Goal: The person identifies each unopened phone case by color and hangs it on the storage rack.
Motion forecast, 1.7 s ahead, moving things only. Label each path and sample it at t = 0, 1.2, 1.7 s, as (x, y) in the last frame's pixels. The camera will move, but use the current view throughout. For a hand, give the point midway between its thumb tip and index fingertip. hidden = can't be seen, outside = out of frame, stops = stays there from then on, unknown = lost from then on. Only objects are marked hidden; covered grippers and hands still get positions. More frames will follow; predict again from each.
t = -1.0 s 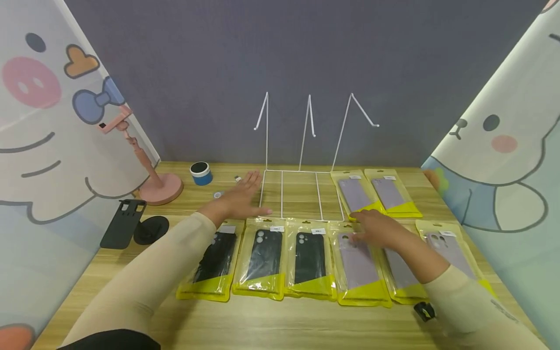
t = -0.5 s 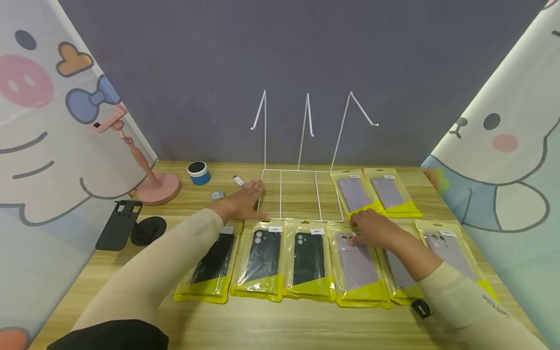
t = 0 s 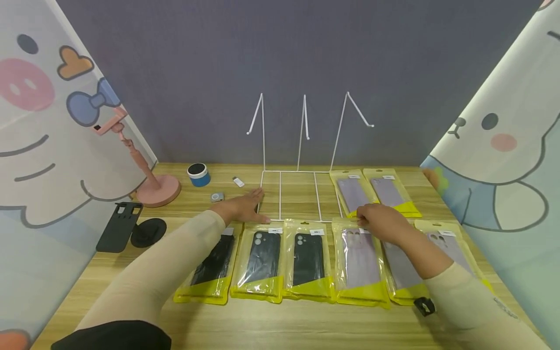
purple phone case in yellow packet: (361, 262) (364, 165) (353, 153)
right hand: (363, 229) (386, 128) (372, 116)

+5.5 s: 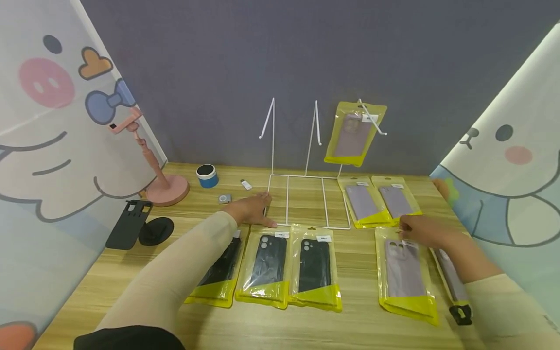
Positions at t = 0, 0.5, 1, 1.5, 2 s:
purple phone case in yellow packet: (405, 272) (392, 250) (377, 193) (371, 169) (367, 165)
right hand: (407, 239) (402, 211) (401, 175) (396, 137) (385, 127)

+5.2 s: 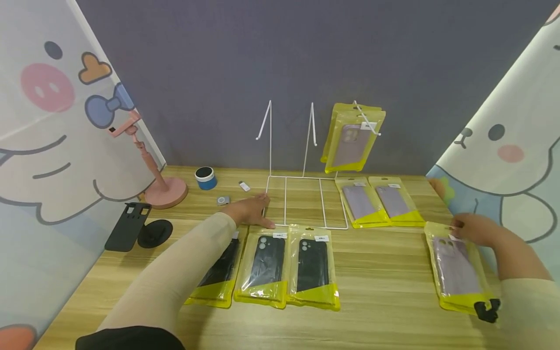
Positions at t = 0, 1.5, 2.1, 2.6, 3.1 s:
purple phone case in yellow packet: hidden (372, 197) (360, 166) (358, 160) (354, 152)

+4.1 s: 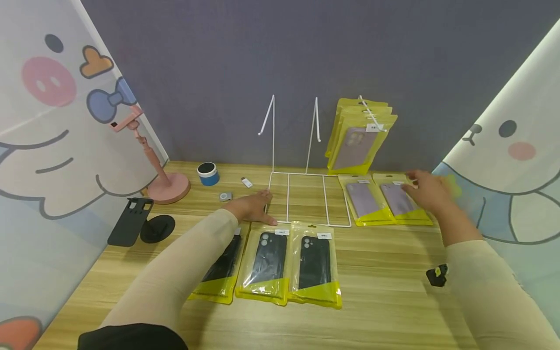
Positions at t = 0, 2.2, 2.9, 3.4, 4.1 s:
purple phone case in yellow packet: (400, 198) (420, 254) (405, 233) (380, 194) (372, 161)
right hand: (410, 178) (436, 224) (412, 195) (401, 169) (389, 125)

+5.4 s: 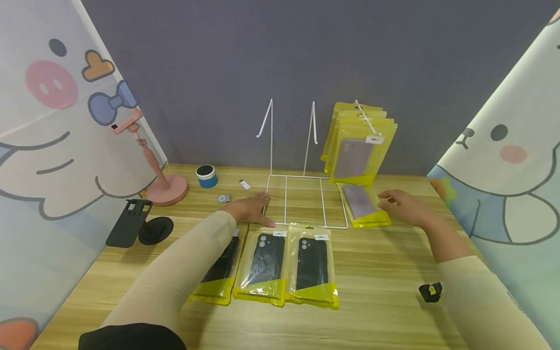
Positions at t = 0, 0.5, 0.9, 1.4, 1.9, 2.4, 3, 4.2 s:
purple phone case in yellow packet: (361, 202) (371, 214) (389, 242) (389, 242) (379, 245) (380, 229) (375, 182) (359, 156)
right hand: (383, 200) (385, 237) (398, 230) (405, 224) (403, 221) (401, 200) (400, 150) (386, 123)

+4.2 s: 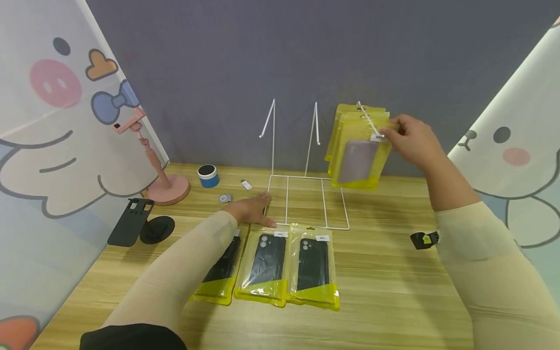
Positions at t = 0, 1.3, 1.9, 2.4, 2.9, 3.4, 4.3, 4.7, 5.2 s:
black phone case in yellow packet: (313, 266) (313, 266) (313, 266) (313, 266) (319, 262) (310, 209) (271, 163) (274, 152) (276, 138)
right hand: (389, 125) (342, 216) stops

